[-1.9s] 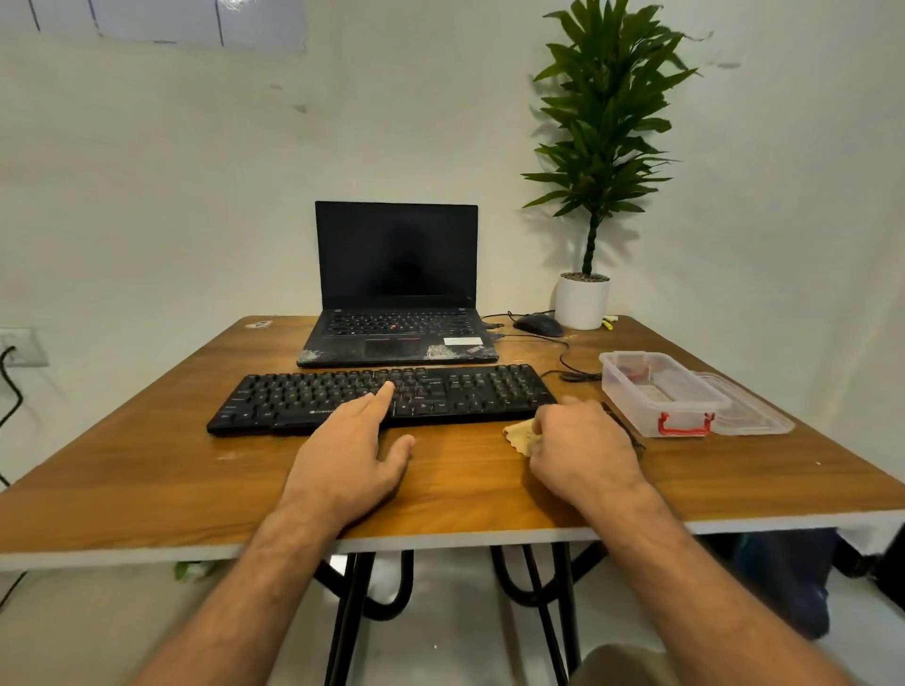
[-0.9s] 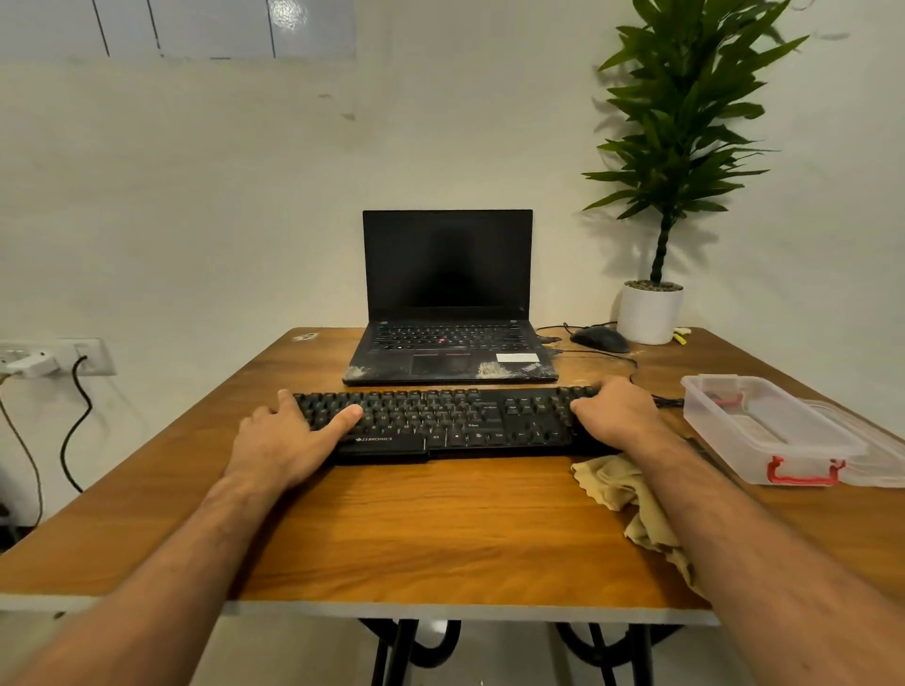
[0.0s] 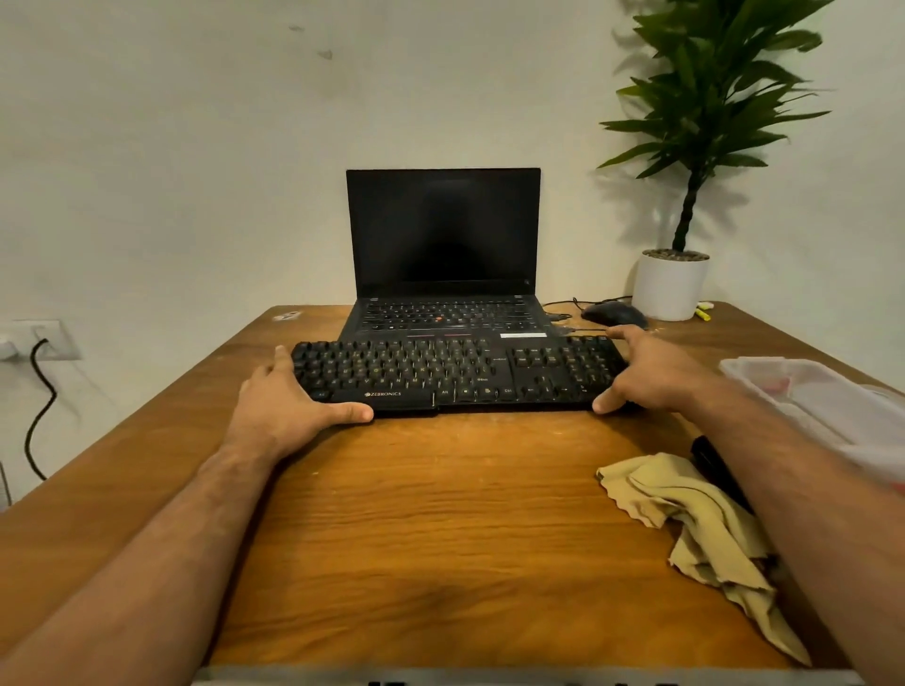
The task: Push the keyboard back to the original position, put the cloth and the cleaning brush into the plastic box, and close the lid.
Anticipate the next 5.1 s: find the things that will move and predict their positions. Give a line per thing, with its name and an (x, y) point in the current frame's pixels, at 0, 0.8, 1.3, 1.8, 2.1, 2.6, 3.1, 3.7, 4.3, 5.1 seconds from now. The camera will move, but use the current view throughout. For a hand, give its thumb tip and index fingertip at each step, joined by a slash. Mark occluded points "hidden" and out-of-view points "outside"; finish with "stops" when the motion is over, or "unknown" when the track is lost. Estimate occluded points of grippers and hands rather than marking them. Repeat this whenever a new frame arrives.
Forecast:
yellow cloth: (700, 521) (700, 521) (700, 521) (708, 553) (710, 529) (646, 537) (682, 472) (621, 461) (709, 436) (852, 384)
left hand: (372, 413)/(283, 344) (370, 406)/(276, 341) (451, 455)/(387, 370) (629, 466)/(596, 413) (625, 493)/(639, 423) (616, 469)/(605, 467) (658, 434)/(647, 407) (596, 410)/(588, 405) (591, 408)/(633, 426) (741, 352)/(710, 339)
right hand: (594, 408)/(608, 328) (598, 404)/(622, 349) (665, 464)/(616, 458) (636, 503)/(625, 464) (652, 464)/(631, 469) (615, 470)/(600, 448) (630, 359)/(627, 291) (627, 382)/(610, 400) (697, 385)/(701, 295) (808, 372)/(830, 336)

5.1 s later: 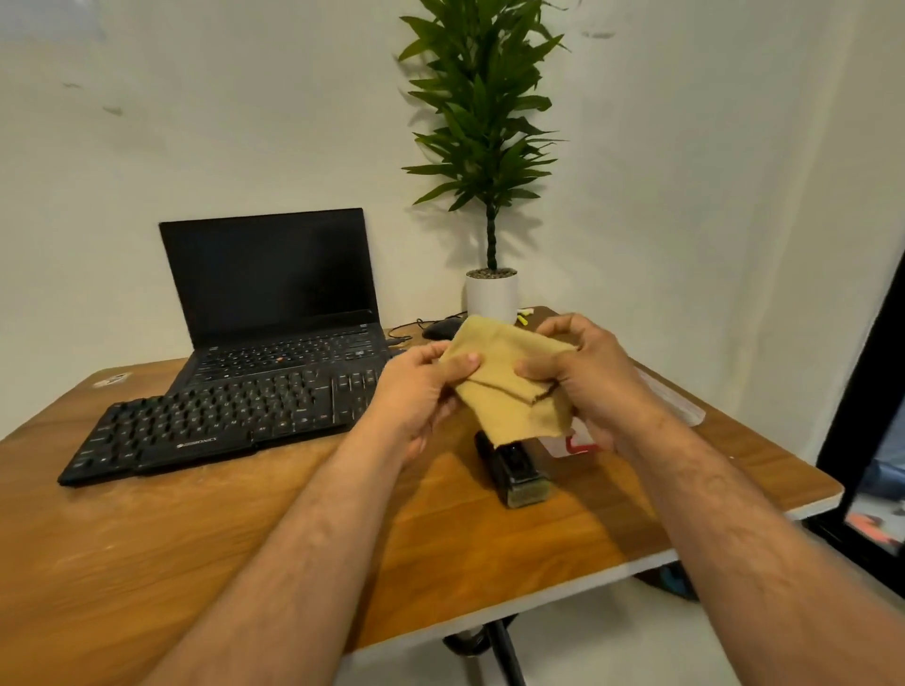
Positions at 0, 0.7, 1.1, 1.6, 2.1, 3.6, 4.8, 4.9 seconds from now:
yellow cloth: (509, 378) (556, 383) (543, 378) (572, 402) (572, 402) (572, 402) hidden hidden
black cleaning brush: (512, 468) (512, 468) (512, 468) (487, 475) (535, 368) (546, 396) stops
clear plastic box with red latches: (580, 431) (580, 431) (580, 431) (580, 431) (580, 431) (560, 408) stops
clear plastic lid: (673, 399) (673, 399) (673, 399) (673, 399) (673, 399) hidden (557, 382) (556, 385)
left hand: (476, 359)/(467, 350) (546, 366)/(542, 361) (530, 351)/(531, 379) (461, 385)/(478, 384) (481, 391)/(485, 369) (565, 431)/(528, 386) (570, 447)/(506, 378) (570, 441)/(506, 375)
right hand: (518, 368)/(528, 339) (564, 385)/(575, 379) (547, 382)/(554, 379) (479, 448)/(488, 424) (508, 358)/(524, 326) (638, 367)/(640, 372) (602, 376)/(608, 384) (599, 378)/(607, 386)

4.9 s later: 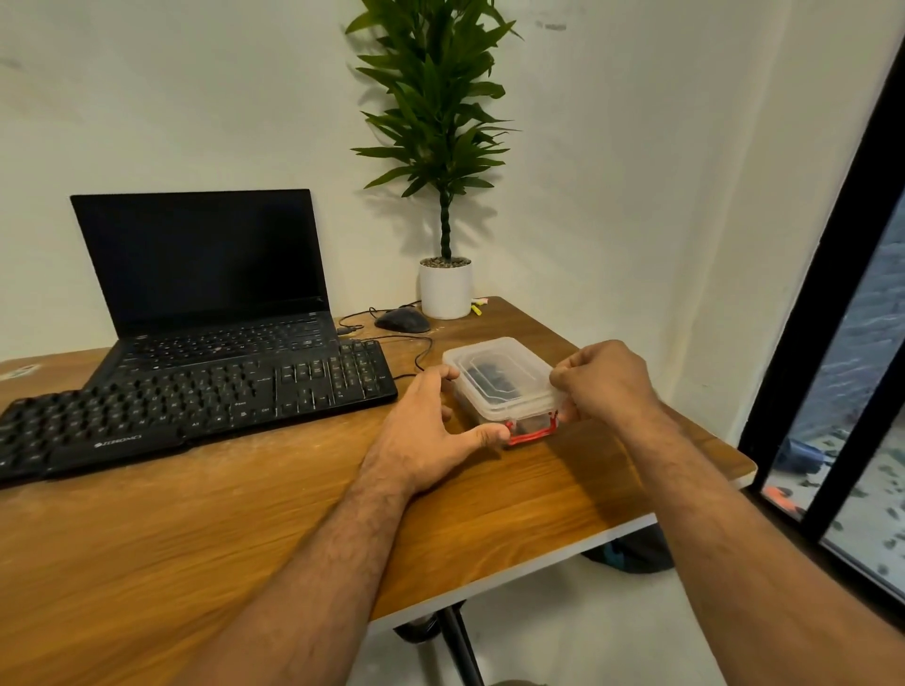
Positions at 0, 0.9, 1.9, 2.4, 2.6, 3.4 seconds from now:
clear plastic box with red latches: (506, 400) (506, 401) (509, 400) (508, 401) (504, 399) (542, 393)
clear plastic lid: (505, 375) (505, 377) (506, 376) (507, 377) (504, 376) (535, 377)
left hand: (516, 430)/(456, 365) (465, 329)/(447, 352) (492, 357)/(464, 352) (504, 375)/(464, 351) (498, 378)/(466, 355) (390, 386)/(356, 350)
right hand: (547, 367)/(554, 376) (533, 382)/(532, 351) (532, 380)/(533, 360) (531, 374)/(544, 370) (521, 425)/(518, 389) (407, 391)/(423, 344)

